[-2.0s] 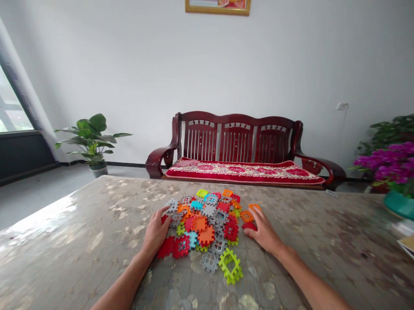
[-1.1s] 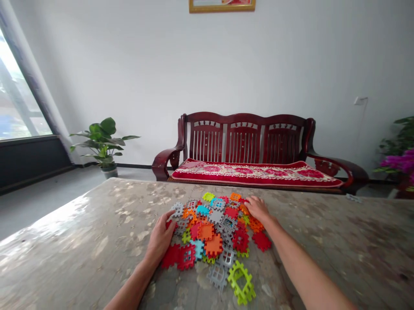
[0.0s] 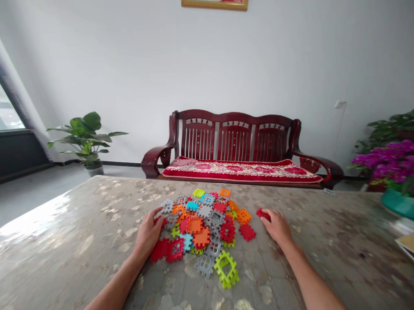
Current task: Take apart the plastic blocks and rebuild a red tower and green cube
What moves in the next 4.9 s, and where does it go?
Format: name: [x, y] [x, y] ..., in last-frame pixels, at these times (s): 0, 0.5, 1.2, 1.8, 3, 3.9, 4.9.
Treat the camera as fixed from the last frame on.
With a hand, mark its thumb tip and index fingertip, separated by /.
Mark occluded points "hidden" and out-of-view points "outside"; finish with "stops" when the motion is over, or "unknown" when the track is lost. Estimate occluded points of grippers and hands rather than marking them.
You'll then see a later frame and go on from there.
solid red plastic tile: [247, 232] [247, 232] [242, 235] [245, 244] [242, 248] [240, 240] [254, 231]
orange plastic window tile: [243, 216] [243, 216] [243, 222] [242, 226] hidden hidden [245, 222]
left hand: [162, 216]/[163, 208] [164, 204]/[163, 199] [178, 197]/[181, 192] [186, 195]/[189, 194] [161, 208]/[165, 203] [158, 210]/[160, 205] [160, 210]/[163, 206]
right hand: [263, 217]/[261, 211] [249, 212]/[247, 204] [233, 204]/[231, 199] [225, 199]/[224, 198] [234, 234]/[237, 214] [242, 247]/[240, 231] [259, 236]/[255, 217]

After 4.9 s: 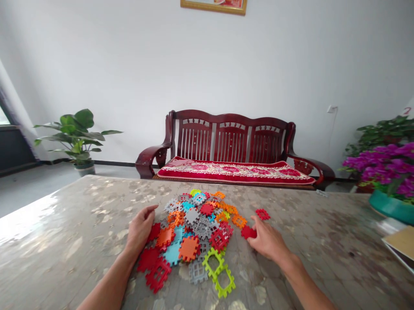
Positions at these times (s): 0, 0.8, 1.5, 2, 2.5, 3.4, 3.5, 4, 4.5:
solid red plastic tile: [248, 232] [251, 237] [262, 211] [261, 212] [261, 211] [262, 212] [262, 212] hidden hidden
red plastic window tile: [225, 230] [225, 230] [225, 230] [225, 230] [225, 230] [225, 228] [225, 228] [254, 209] [262, 212]
right hand: [254, 237]/[250, 218] [258, 245]/[247, 232] [263, 212]/[266, 206] [260, 213]/[266, 209] [261, 213]/[266, 209] [232, 239]/[222, 220] [232, 237]/[223, 222] [259, 206]/[257, 202] [270, 207]/[274, 203]

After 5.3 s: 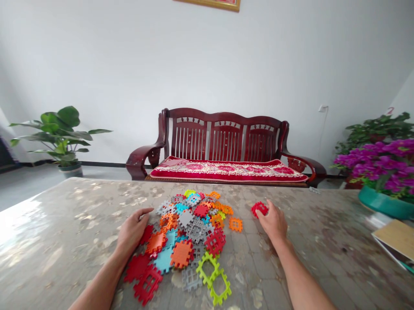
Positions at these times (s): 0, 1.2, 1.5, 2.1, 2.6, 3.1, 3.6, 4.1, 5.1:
red plastic window tile: [215, 242] [215, 242] [215, 242] [241, 207] [241, 213] [241, 214] [257, 205] stops
right hand: [259, 209]/[266, 201] [242, 217]/[240, 212] [224, 232]/[220, 228] [246, 212]/[240, 209] [242, 216]/[241, 206] [242, 219]/[240, 208] [255, 207]/[260, 198] [254, 210]/[264, 200] [254, 209]/[262, 203]

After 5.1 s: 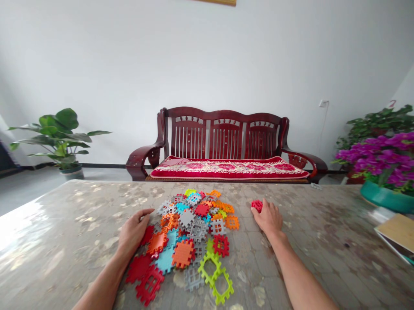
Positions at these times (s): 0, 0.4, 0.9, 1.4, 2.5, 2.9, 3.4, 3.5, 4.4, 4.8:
red plastic window tile: [221, 245] [221, 245] [222, 242] [258, 203] stops
right hand: [255, 207]/[263, 201] [228, 232]/[227, 229] [226, 258]/[215, 235] [258, 209]/[256, 195] [255, 209]/[267, 196] [256, 209]/[265, 198] [254, 207]/[264, 197] [255, 207]/[264, 197] [220, 230]/[213, 214] [228, 219]/[227, 215]

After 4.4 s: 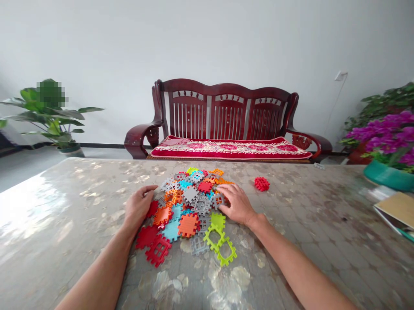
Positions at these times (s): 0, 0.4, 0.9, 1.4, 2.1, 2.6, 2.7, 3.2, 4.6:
red plastic frame tile: hidden hidden hidden hidden [234, 183] [236, 191] [235, 192] [263, 181] [263, 182]
grey plastic window tile: [218, 201] [227, 198] hidden hidden hidden hidden hidden [240, 194] [240, 194]
right hand: [223, 204]/[216, 190] [231, 195]/[230, 192] [227, 200]/[222, 199] [221, 206]/[220, 203] [236, 190]/[235, 189] [233, 199]/[231, 185] [232, 198]/[231, 186] [262, 181]/[269, 174] [259, 187]/[273, 176]

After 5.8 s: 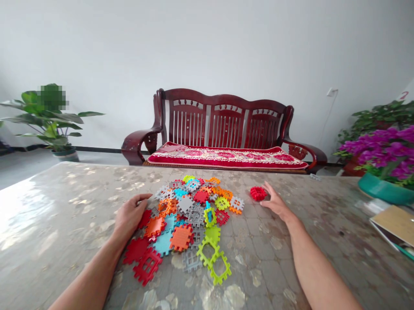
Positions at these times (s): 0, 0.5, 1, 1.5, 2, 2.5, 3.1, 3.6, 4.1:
right hand: [261, 201]/[264, 181] [259, 199]/[259, 180] [256, 199]/[263, 181] [250, 192]/[266, 181] [251, 192]/[263, 179] [248, 190]/[253, 180] [222, 227]/[213, 212] [221, 203]/[220, 208] [220, 216]/[218, 216]

